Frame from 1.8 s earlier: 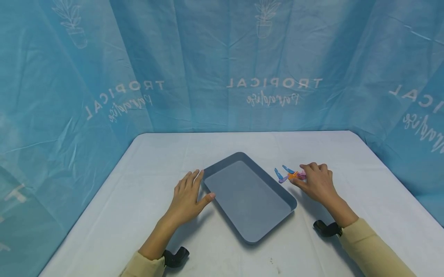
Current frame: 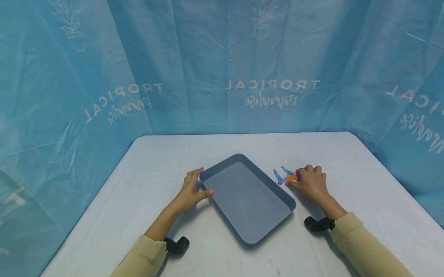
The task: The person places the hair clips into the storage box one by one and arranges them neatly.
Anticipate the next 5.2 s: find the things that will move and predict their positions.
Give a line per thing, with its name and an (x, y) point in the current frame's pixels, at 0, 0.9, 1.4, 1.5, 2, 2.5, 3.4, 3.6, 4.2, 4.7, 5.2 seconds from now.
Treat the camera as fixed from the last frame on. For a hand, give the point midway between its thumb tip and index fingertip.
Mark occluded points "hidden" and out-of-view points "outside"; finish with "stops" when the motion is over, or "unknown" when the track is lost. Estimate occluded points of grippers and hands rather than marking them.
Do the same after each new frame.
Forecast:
gray-blue rectangular tray: (246, 199) (247, 199) (247, 199) (247, 199) (249, 202) (252, 205) (257, 211) stops
orange hair clip: (291, 177) (291, 177) (292, 177) (292, 177) (292, 175) (282, 170) (248, 185) (243, 188) (234, 199) (230, 208) (227, 214)
left hand: (204, 179) (205, 179) (205, 179) (205, 179) (206, 182) (208, 185) (212, 190) stops
right hand: (288, 177) (287, 177) (286, 176) (287, 176) (286, 174) (276, 169) (242, 185) (237, 188) (228, 198) (224, 208) (221, 214)

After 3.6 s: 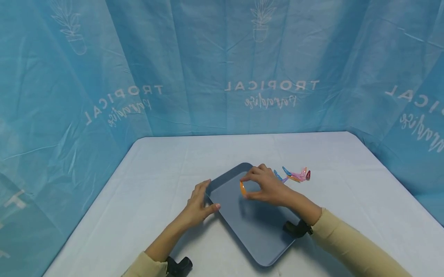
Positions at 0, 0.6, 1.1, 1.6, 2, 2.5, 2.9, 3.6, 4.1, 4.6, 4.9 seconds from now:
orange hair clip: (243, 189) (234, 200) (230, 209) (227, 215) (227, 218) stops
right hand: (237, 189) (228, 199) (224, 209) (222, 215) (221, 217) (221, 218) (221, 219) (223, 214) (233, 196) (250, 173) (256, 167)

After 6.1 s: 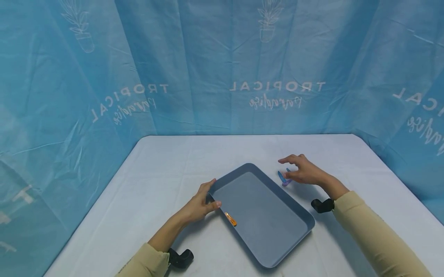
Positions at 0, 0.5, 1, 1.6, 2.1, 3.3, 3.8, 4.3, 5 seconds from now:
blue hair clip: (282, 178) (282, 178) (282, 178) (282, 177) (282, 177) (280, 165) (270, 167) (255, 179) (241, 198)
right hand: (275, 168) (276, 172) (275, 175) (274, 176) (273, 176) (273, 165) (263, 167) (248, 179) (235, 197)

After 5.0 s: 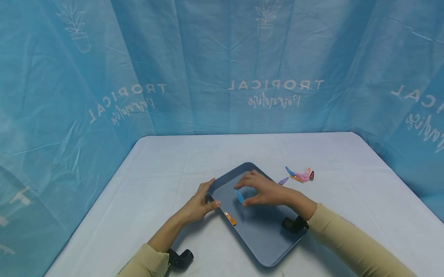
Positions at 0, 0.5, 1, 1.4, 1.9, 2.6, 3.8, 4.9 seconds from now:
blue hair clip: (240, 197) (235, 207) (235, 213) stops
right hand: (233, 196) (229, 206) (229, 211) (228, 213) (228, 215) (228, 215) (238, 196) (279, 167)

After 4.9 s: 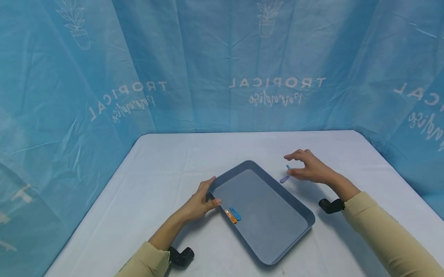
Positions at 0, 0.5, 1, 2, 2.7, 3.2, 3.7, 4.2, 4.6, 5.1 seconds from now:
blue hair clip: (289, 168) (289, 168) (289, 168) (290, 169) (290, 168) (290, 166) (284, 163) (271, 166) (261, 174) (248, 188)
right hand: (280, 165) (285, 165) (288, 166) (284, 168) (283, 169) (284, 165) (278, 163) (265, 166) (254, 175) (242, 189)

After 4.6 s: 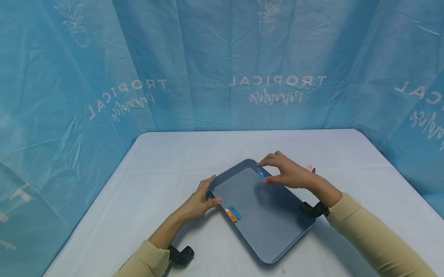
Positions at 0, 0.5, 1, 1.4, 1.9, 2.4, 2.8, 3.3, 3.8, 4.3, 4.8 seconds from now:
blue hair clip: (262, 173) (248, 187) (242, 197) (240, 203) (240, 207) stops
right hand: (254, 174) (243, 187) (236, 197) (233, 203) (233, 206) (233, 208) (233, 209) (233, 210) (235, 203) (246, 182) (263, 171)

